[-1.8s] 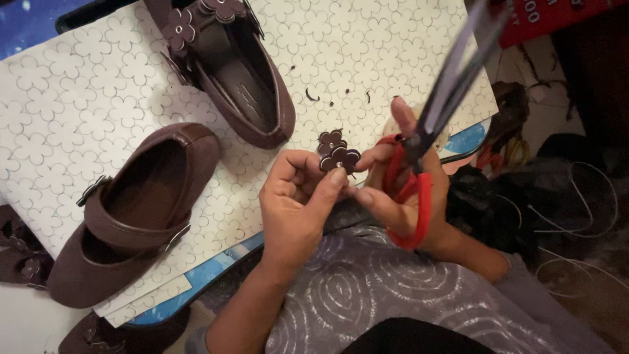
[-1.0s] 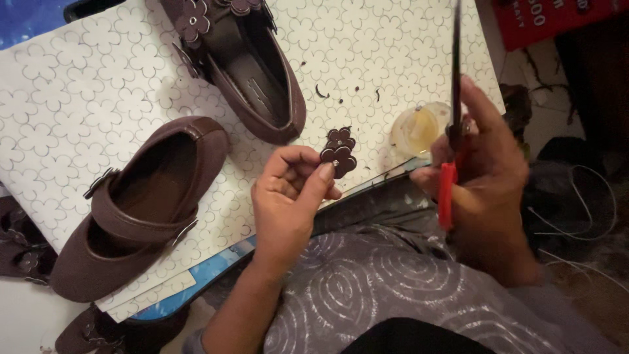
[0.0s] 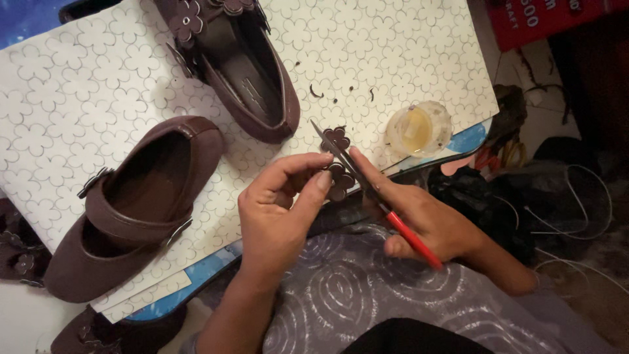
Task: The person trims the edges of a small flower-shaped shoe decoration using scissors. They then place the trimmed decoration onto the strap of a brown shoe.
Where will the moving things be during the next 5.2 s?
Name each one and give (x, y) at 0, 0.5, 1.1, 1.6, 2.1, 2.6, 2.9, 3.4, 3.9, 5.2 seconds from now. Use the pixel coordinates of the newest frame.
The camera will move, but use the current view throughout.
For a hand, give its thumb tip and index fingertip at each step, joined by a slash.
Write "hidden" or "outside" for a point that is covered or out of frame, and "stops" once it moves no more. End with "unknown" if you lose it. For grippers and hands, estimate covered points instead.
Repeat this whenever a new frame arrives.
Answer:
red-handled scissors: (369, 189) (370, 197) (373, 195) (373, 187) (372, 189) (373, 189) (372, 190) (371, 189) (369, 187) (460, 60)
brown flower-shaped decoration: (338, 180) (344, 185) (350, 185) (354, 181) (352, 181) (350, 181) (350, 181) (349, 181) (346, 180) (309, 149)
left hand: (325, 178)/(326, 158) (333, 183)/(329, 168) (339, 184)/(336, 169) (344, 183)/(335, 172) (343, 183)/(335, 172) (342, 181)/(333, 168) (341, 181)/(337, 164) (340, 179)/(335, 162) (337, 179)/(333, 162) (298, 165)/(290, 148)
right hand: (384, 249)/(359, 150) (394, 258)/(355, 157) (396, 255)/(357, 157) (387, 251)/(353, 153) (387, 254)/(350, 151) (393, 254)/(358, 155) (392, 254)/(351, 156) (388, 256)/(352, 157) (384, 254)/(353, 154) (463, 93)/(517, 32)

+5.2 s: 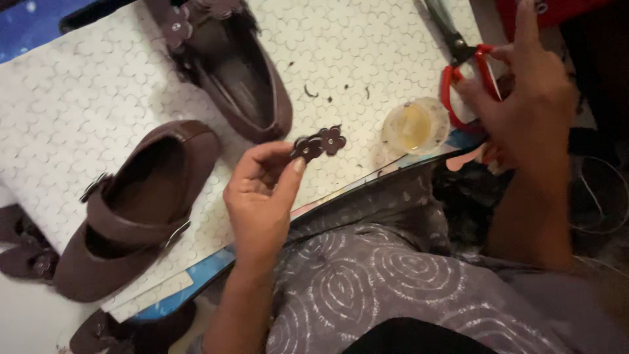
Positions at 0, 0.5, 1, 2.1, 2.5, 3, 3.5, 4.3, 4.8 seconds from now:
brown flower-shaped decoration: (308, 148) (320, 166) (324, 167) (339, 180) (332, 179) (334, 173) (352, 181) (331, 178) (304, 207)
left hand: (297, 165)/(289, 148) (301, 183)/(305, 170) (310, 172)/(296, 143) (320, 183)/(312, 154) (313, 181)/(304, 155) (317, 178)/(305, 149) (334, 185)/(323, 154) (315, 182)/(301, 151) (291, 203)/(290, 185)
right hand: (465, 87)/(519, 21) (384, 164)/(407, 125) (387, 176)/(419, 147) (426, 162)/(423, 140) (374, 169)/(397, 129) (392, 192)/(417, 157) (381, 193)/(360, 179) (380, 199)/(365, 195) (320, 200)/(324, 168)

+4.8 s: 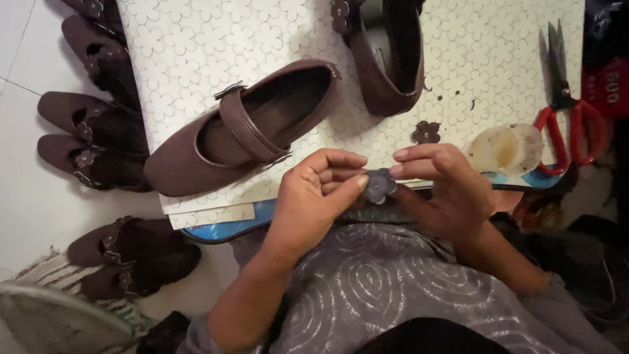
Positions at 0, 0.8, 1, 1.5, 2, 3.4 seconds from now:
brown flower-shaped decoration: (378, 186) (321, 148) (302, 137) (301, 163) (303, 154) (297, 158)
brown strapped shoe: (246, 128) (248, 125) (253, 128) (268, 168) (267, 165) (273, 163)
left hand: (361, 180)/(363, 164) (252, 147)/(220, 118) (257, 132)/(232, 96) (274, 146)/(273, 103) (259, 122)/(261, 73) (297, 163)/(263, 79)
right hand: (391, 186)/(441, 147) (333, 140)/(328, 61) (319, 132)/(311, 46) (320, 148)/(284, 59) (310, 135)/(270, 45) (319, 141)/(306, 28)

